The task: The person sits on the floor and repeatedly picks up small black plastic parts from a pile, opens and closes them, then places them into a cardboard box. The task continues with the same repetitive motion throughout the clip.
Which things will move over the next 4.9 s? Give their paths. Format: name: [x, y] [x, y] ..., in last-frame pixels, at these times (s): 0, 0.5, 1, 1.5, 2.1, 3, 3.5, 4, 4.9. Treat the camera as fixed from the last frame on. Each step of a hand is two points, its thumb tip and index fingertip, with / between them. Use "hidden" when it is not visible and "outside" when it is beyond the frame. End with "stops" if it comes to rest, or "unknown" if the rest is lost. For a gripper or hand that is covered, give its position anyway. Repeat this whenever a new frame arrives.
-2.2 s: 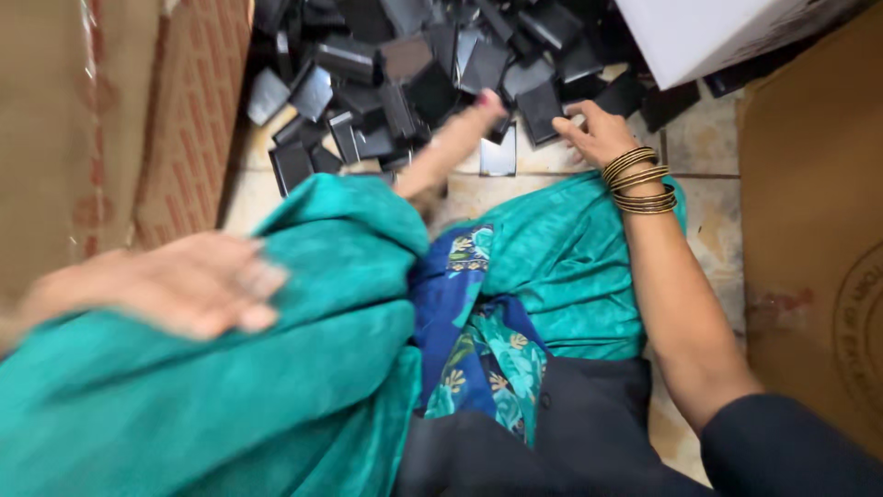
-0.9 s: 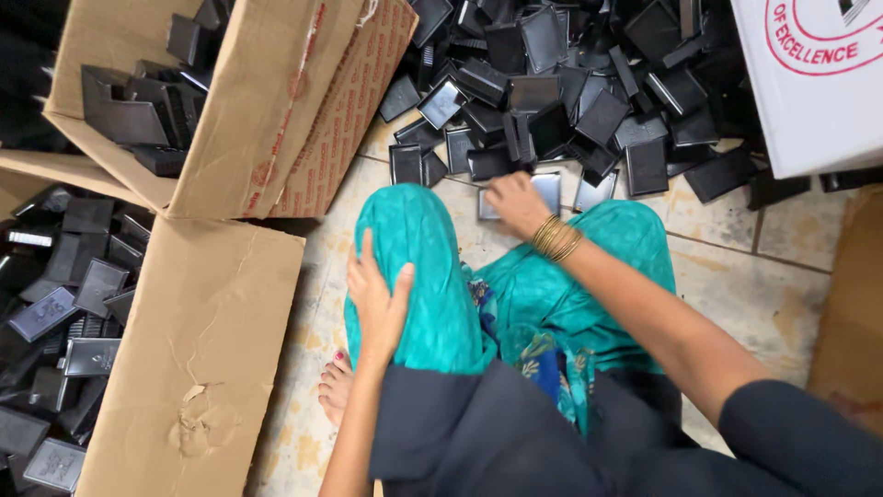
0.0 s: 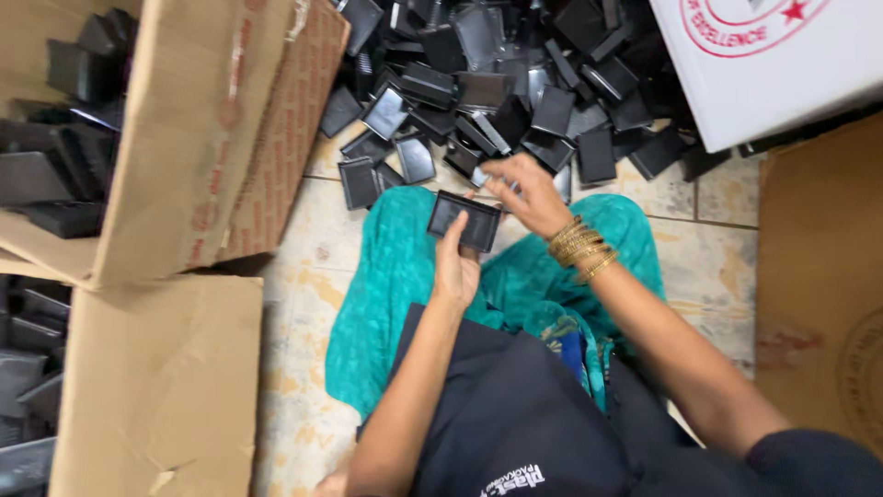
black plastic case tray: [464, 221] [450, 220] [456, 236] [503, 212] [493, 218] [483, 255] [363, 272] hidden hidden
black plastic case lid: hidden [481, 133] [595, 235] [560, 218] [515, 197] [488, 253] [364, 269] hidden hidden
black plastic case tray: hidden hidden [518, 189] [518, 189] [518, 189] [518, 189] [518, 189] [518, 189] [448, 213]
left hand: [466, 219]/[475, 202] [405, 209]/[449, 184] [424, 212]/[460, 194] [497, 173]/[508, 160] [474, 195]/[499, 175] [478, 217]/[463, 238] [354, 257]/[340, 265] [261, 272]/[271, 252] [415, 200]/[445, 187]
right hand: [488, 191]/[484, 168] [476, 146]/[477, 121] [599, 228]/[620, 206] [546, 211]/[570, 174] [513, 238]/[531, 178] [493, 271]/[500, 252] [513, 219]/[519, 190] [530, 168]/[539, 160] [513, 195]/[519, 194]

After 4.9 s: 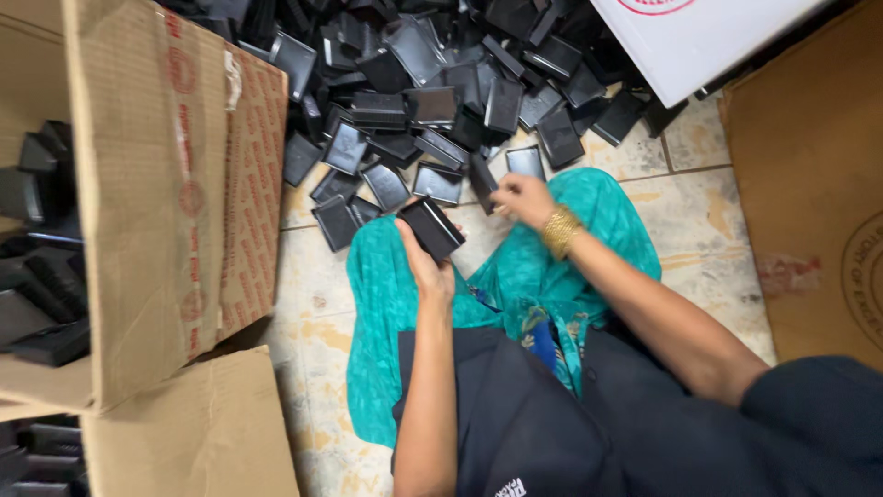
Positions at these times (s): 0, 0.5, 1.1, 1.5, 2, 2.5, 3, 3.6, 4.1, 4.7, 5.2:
black plastic case tray: [432, 228] [463, 224] [475, 217] [481, 219] [470, 266] hidden hidden hidden hidden hidden hidden
black plastic case lid: [481, 181] [573, 202] [487, 219] [485, 215] [470, 262] hidden hidden hidden hidden hidden hidden
black plastic case tray: [441, 149] [441, 149] [441, 149] [441, 149] [441, 149] [441, 149] [441, 149] [468, 222] [468, 240] [436, 237] [487, 246]
black plastic case lid: hidden hidden hidden hidden hidden hidden hidden hidden [482, 192] [489, 197] [493, 238]
left hand: [397, 225]/[422, 204] [434, 210]/[451, 189] [463, 212]/[464, 185] [453, 209]/[453, 182] [419, 235]/[424, 252] outside/[90, 493] [439, 230]/[431, 220] [441, 222]/[453, 199] [447, 218]/[462, 198] [403, 227]/[420, 204] [479, 221]/[484, 205]
right hand: [490, 194]/[495, 191] [579, 228]/[597, 201] [489, 244]/[490, 187] [490, 248]/[500, 193] [480, 283]/[476, 251] [470, 135]/[471, 95] [439, 166]/[448, 133] [480, 226]/[481, 189] [551, 195]/[552, 174] [488, 216]/[483, 202] [487, 212]/[486, 192]

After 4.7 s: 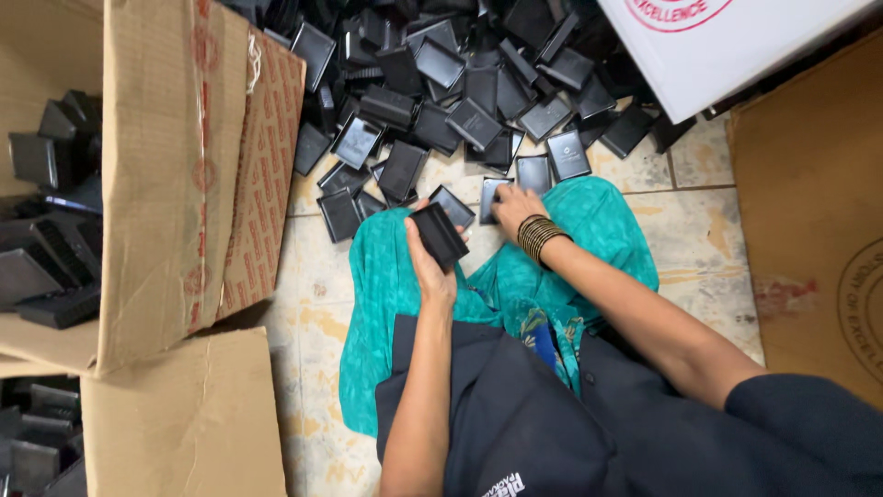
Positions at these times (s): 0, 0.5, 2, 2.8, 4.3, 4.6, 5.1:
black plastic case tray: [439, 235] [489, 246] [473, 259] hidden hidden hidden hidden
black plastic case lid: [494, 200] [495, 240] [478, 255] hidden hidden hidden hidden
black plastic case lid: [567, 155] [567, 155] [567, 155] [555, 142] [447, 239] [445, 251] hidden
left hand: [408, 222]/[426, 201] [482, 222]/[489, 208] [464, 232]/[455, 253] [358, 226]/[352, 214] [378, 223]/[420, 236] [375, 217]/[415, 235] [82, 471]/[90, 452]
right hand: [492, 219]/[488, 204] [491, 213]/[491, 194] [482, 276]/[488, 252] [536, 169]/[571, 127] [476, 257]/[471, 233] [466, 276]/[470, 255] [524, 147]/[527, 108]

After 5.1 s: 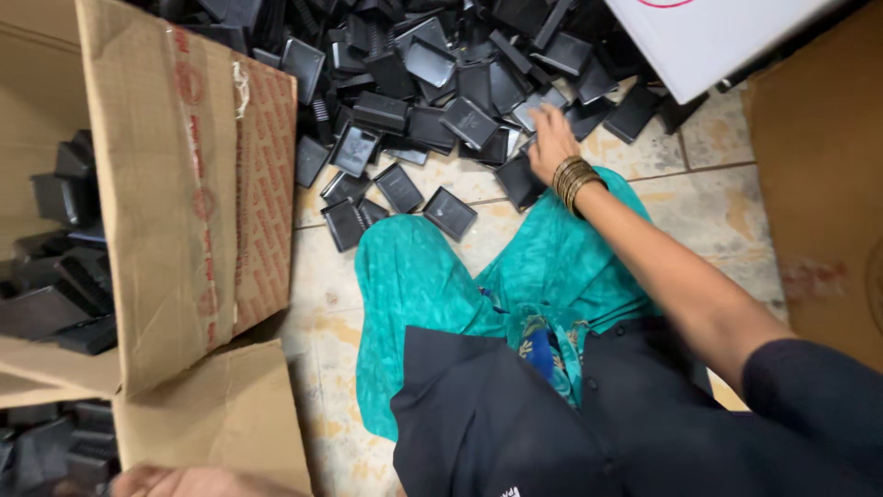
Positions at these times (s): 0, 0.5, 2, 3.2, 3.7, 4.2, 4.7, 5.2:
black plastic case: [539, 109] [522, 121] [430, 201] hidden hidden hidden hidden hidden
black plastic case tray: hidden hidden hidden [467, 184] [471, 173] [436, 191] [433, 226] [461, 218]
black plastic case lid: hidden hidden hidden [528, 162] [519, 168] [542, 127] [473, 210] [493, 198]
left hand: [126, 481]/[132, 463] [435, 247]/[425, 230] [415, 193]/[427, 161] outside/[137, 452] [477, 192]/[485, 156] [461, 191]/[416, 170] [448, 221]/[439, 210] [453, 217]/[446, 187]
right hand: [525, 138]/[526, 98] [506, 126]/[553, 75] [458, 224]/[458, 165] [538, 190]/[540, 147] [521, 176]/[525, 145] [521, 146]/[521, 117] [495, 203]/[491, 197] [509, 204]/[514, 193]

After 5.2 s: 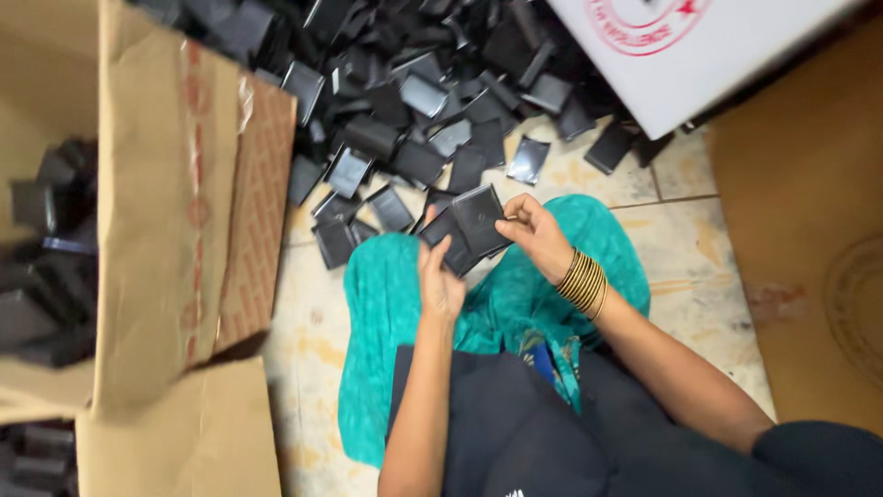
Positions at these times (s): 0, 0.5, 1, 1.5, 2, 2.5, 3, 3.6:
black plastic case tray: [448, 242] [456, 236] [469, 233] [457, 273] hidden hidden hidden hidden
black plastic case lid: [481, 221] [474, 224] [471, 232] [463, 268] hidden hidden hidden hidden
black plastic case tray: hidden [573, 118] [573, 118] [573, 118] [574, 118] [442, 226] [412, 240] [423, 236]
black plastic case lid: hidden hidden hidden [487, 224] [487, 224] [487, 224] [473, 219] [466, 245]
left hand: [443, 238]/[436, 210] [432, 228]/[441, 203] [443, 232]/[455, 205] [452, 253]/[439, 266] [209, 382]/[211, 361] [433, 237]/[420, 224] [388, 241]/[395, 223] [396, 231]/[401, 208]
right hand: [497, 227]/[502, 216] [475, 252]/[481, 205] [468, 265]/[477, 204] [470, 284]/[471, 263] [572, 133]/[576, 107] [483, 257]/[472, 253] [469, 239]/[470, 205] [466, 267]/[473, 225]

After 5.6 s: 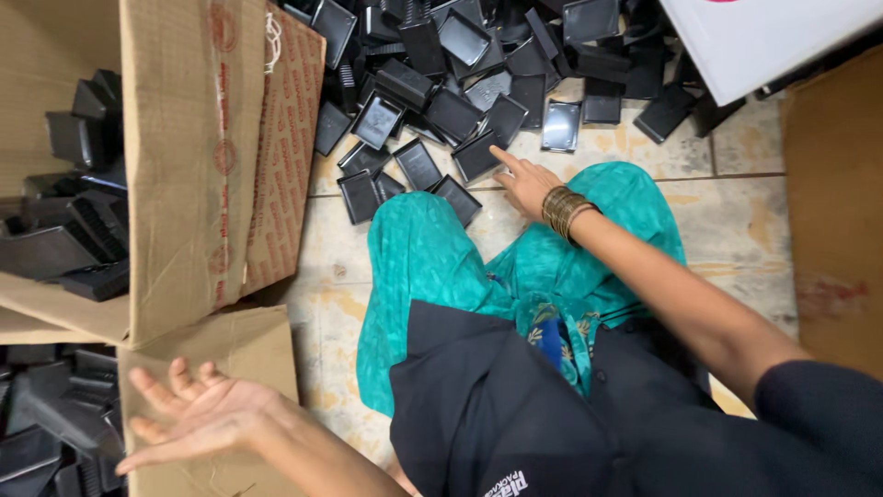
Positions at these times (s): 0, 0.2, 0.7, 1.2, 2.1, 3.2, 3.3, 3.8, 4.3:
black plastic case tray: [479, 157] [484, 155] [451, 217] [455, 215] [452, 207] [451, 209] [451, 210] [452, 209] [457, 207]
black plastic case lid: [504, 120] [504, 120] [504, 120] [504, 120] [504, 120] [516, 181] [504, 174] [495, 161] [470, 197]
left hand: [117, 468]/[132, 406] [343, 274]/[331, 250] [424, 202]/[437, 188] [416, 202]/[456, 193] [420, 192]/[443, 173] [417, 191]/[443, 173] [416, 192]/[443, 174] [420, 192]/[443, 171] [438, 189]/[449, 166]
right hand: [507, 197]/[495, 179] [501, 191]/[490, 174] [522, 276]/[486, 284] unknown

